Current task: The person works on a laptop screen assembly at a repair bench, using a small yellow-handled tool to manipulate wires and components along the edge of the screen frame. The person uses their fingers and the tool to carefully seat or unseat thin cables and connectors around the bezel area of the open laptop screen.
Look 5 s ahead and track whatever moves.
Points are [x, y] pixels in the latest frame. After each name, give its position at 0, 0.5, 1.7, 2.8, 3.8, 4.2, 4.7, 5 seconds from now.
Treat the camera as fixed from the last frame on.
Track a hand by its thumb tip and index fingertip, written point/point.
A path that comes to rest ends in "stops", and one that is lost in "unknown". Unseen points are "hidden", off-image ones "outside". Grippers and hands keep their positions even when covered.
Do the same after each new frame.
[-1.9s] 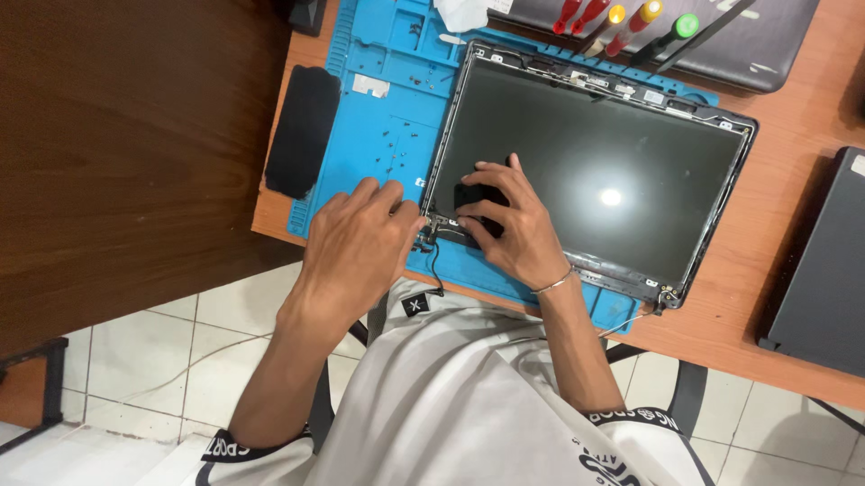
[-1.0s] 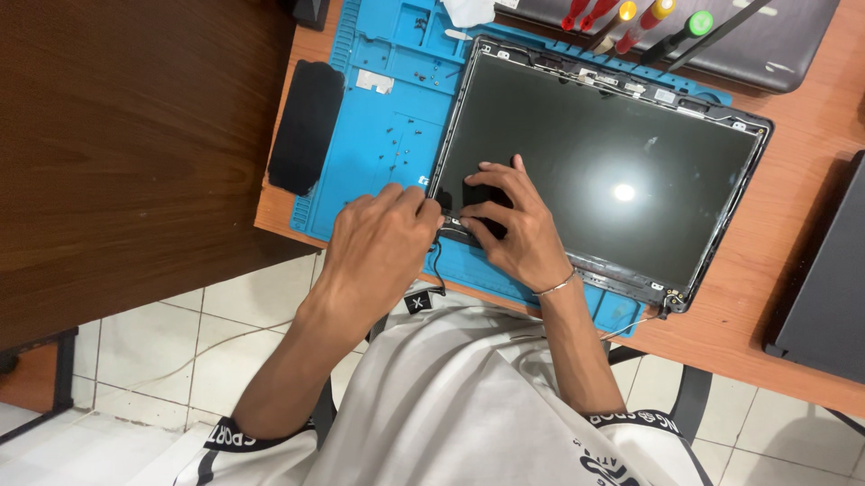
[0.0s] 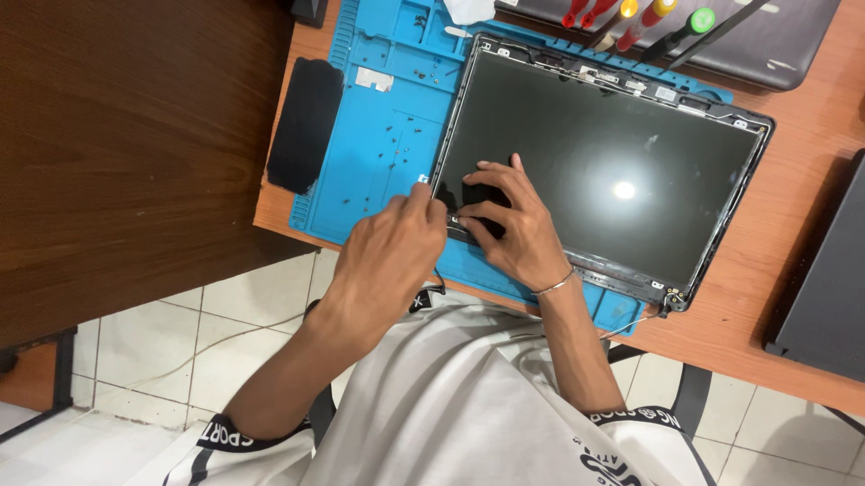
small yellow-green screwdriver: hidden hidden [438, 218] hidden hidden [391, 201] [294, 148] [290, 114]
left hand: [407, 243]/[418, 225] [404, 246]/[420, 221] [421, 250]/[432, 228] [416, 240]/[420, 225] [408, 243]/[416, 230] [391, 215]/[379, 210] [294, 155]/[290, 144] [285, 129]/[281, 113]
right hand: [464, 223]/[462, 215] [464, 222]/[461, 216] [463, 224]/[463, 214] [464, 223]/[462, 215] [468, 222]/[465, 215] [467, 212]/[460, 204] [407, 162]/[408, 153] [388, 130]/[383, 105]

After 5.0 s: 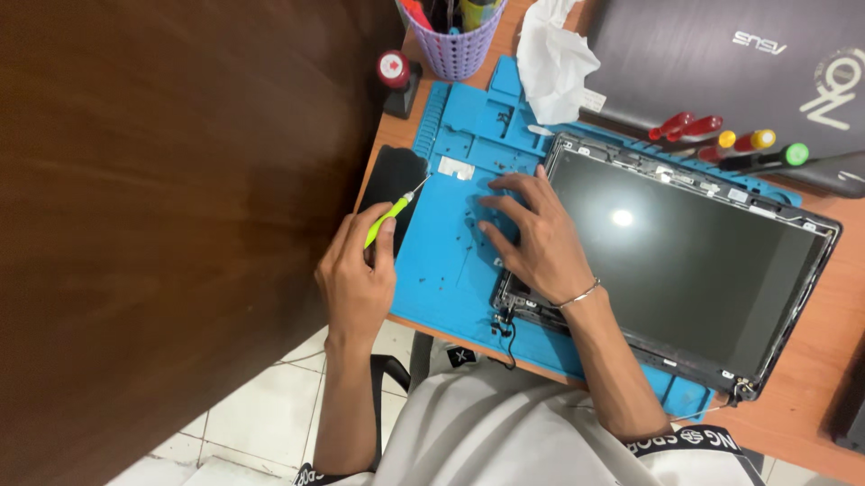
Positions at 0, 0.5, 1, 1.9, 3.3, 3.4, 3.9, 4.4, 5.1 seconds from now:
small yellow-green screwdriver: [396, 209] [412, 173] [452, 230] [516, 332] hidden hidden hidden [480, 331] [437, 297]
left hand: [390, 224]/[387, 207] [405, 186]/[407, 168] [436, 225]/[438, 226] [503, 337]/[498, 331] [515, 338]/[494, 347] [515, 338]/[495, 347] [489, 353]/[505, 321] [476, 341]/[465, 331] [431, 302]/[423, 298]
right hand: [485, 227]/[483, 204] [494, 214]/[489, 190] [508, 230]/[514, 202] [535, 312]/[531, 305] [537, 331]/[535, 325] [537, 332]/[535, 326] [535, 333]/[532, 327] [520, 327]/[521, 309] [479, 288]/[479, 281]

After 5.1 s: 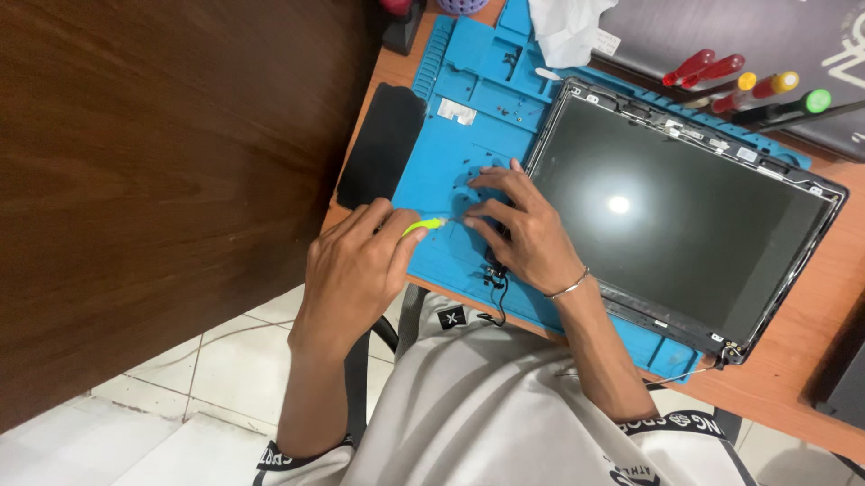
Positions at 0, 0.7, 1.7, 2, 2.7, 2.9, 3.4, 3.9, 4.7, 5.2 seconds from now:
small yellow-green screwdriver: [426, 225] [467, 262] [417, 247] [399, 235] [402, 220] [412, 213] [416, 203] [414, 206] [448, 231] [491, 276]
left hand: [419, 229]/[411, 227] [463, 265]/[455, 262] [406, 253]/[400, 245] [392, 242]/[386, 236] [396, 224]/[388, 220] [407, 219]/[401, 215] [409, 209]/[402, 205] [406, 211]/[399, 209] [440, 239]/[435, 229] [486, 277]/[466, 282]
right hand: [470, 225]/[471, 217] [504, 223]/[506, 213] [464, 248]/[462, 235] [475, 220]/[477, 211] [504, 205]/[491, 185] [508, 203]/[496, 186] [510, 204]/[502, 186] [495, 207]/[490, 187] [497, 228]/[493, 217] [529, 261]/[528, 246]

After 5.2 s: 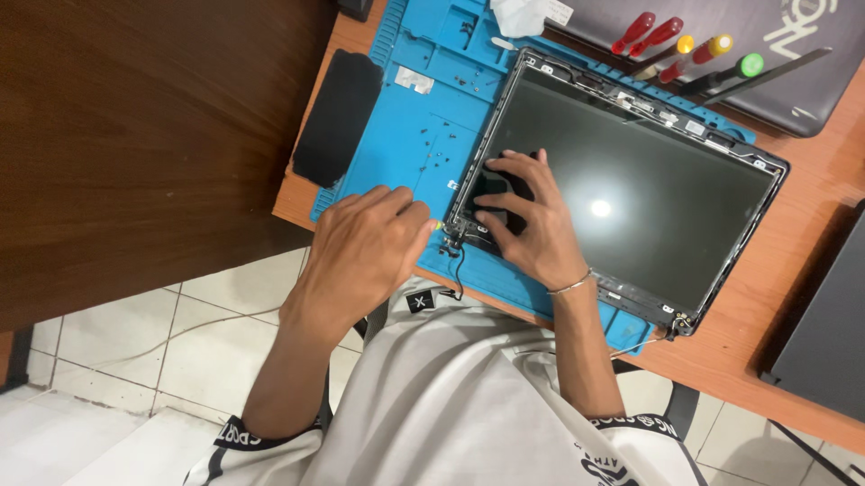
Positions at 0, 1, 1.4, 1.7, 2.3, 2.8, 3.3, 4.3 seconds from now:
small yellow-green screwdriver: [435, 225] [456, 234] [432, 225] [407, 201] [351, 145] [368, 108] [407, 85] [407, 89]
left hand: [430, 227]/[410, 233] [445, 240]/[432, 234] [429, 237]/[414, 228] [394, 213]/[390, 201] [342, 154]/[337, 148] [358, 116]/[355, 111] [394, 98]/[392, 84] [396, 97]/[393, 90]
right hand: [483, 220]/[480, 204] [482, 225]/[481, 210] [478, 223]/[477, 207] [453, 210]/[451, 184] [432, 160]/[432, 146] [458, 140]/[460, 118] [476, 130]/[476, 102] [479, 134]/[482, 99]

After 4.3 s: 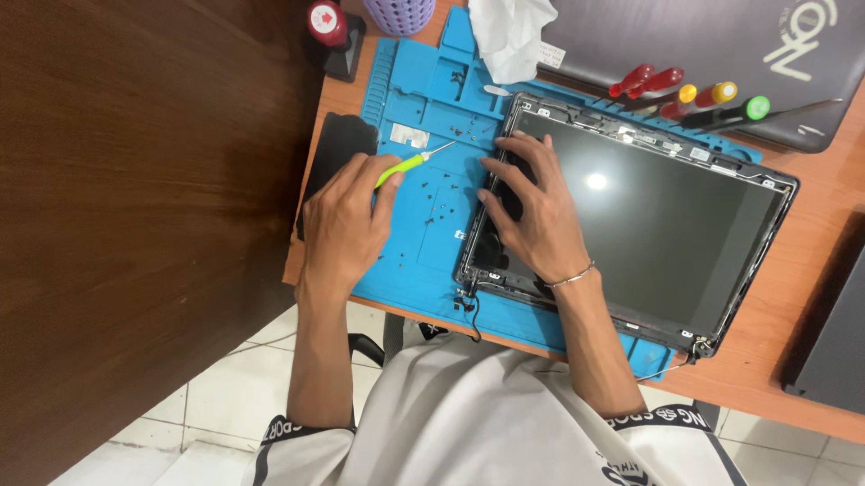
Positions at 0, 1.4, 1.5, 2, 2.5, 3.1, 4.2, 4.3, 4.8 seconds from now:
small yellow-green screwdriver: [408, 165] [409, 209] [409, 211] [411, 213] [427, 217] [431, 236] [548, 252] [591, 256] [787, 249]
left hand: [398, 174]/[394, 166] [388, 206]/[379, 219] [386, 207]/[380, 219] [391, 210]/[383, 220] [405, 213]/[401, 221] [412, 233]/[403, 238] [538, 251]/[524, 243] [584, 250]/[568, 244] [782, 249]/[773, 238]
right hand: [483, 196]/[484, 163] [473, 202]/[474, 192] [475, 203]/[474, 192] [483, 207]/[483, 196] [486, 214]/[487, 201] [486, 228]/[486, 216] [577, 250]/[584, 239] [605, 252]/[617, 244] [729, 267]/[760, 243]

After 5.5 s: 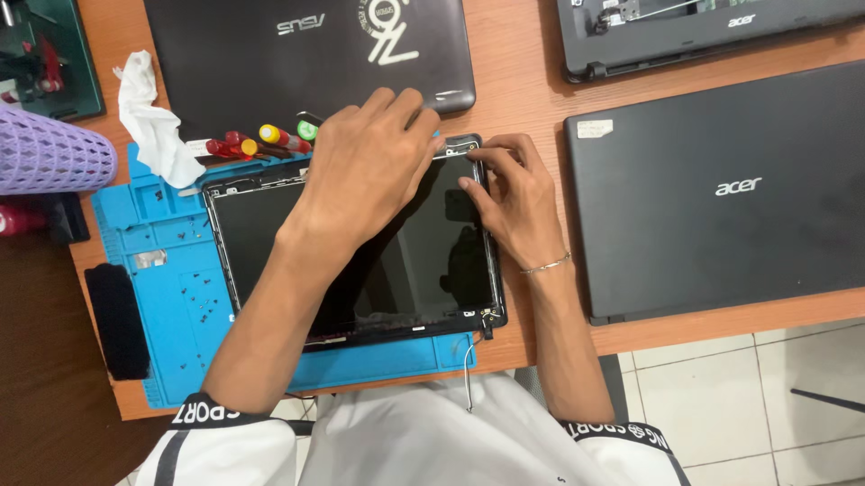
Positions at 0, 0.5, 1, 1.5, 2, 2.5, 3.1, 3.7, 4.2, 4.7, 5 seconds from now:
left hand: [438, 139]/[415, 137] [448, 138]/[429, 132] [448, 132]/[439, 126] [438, 154]/[443, 129] [447, 160]/[461, 130] [444, 157]/[456, 130] [441, 151]/[441, 134] [449, 154]/[450, 134] [454, 142]/[451, 129] [454, 147]/[451, 138] [466, 150]/[471, 138]
right hand: [464, 184]/[474, 156] [465, 183]/[475, 153] [468, 185]/[474, 153] [468, 186]/[475, 155] [465, 184]/[479, 154] [468, 181]/[487, 139] stops

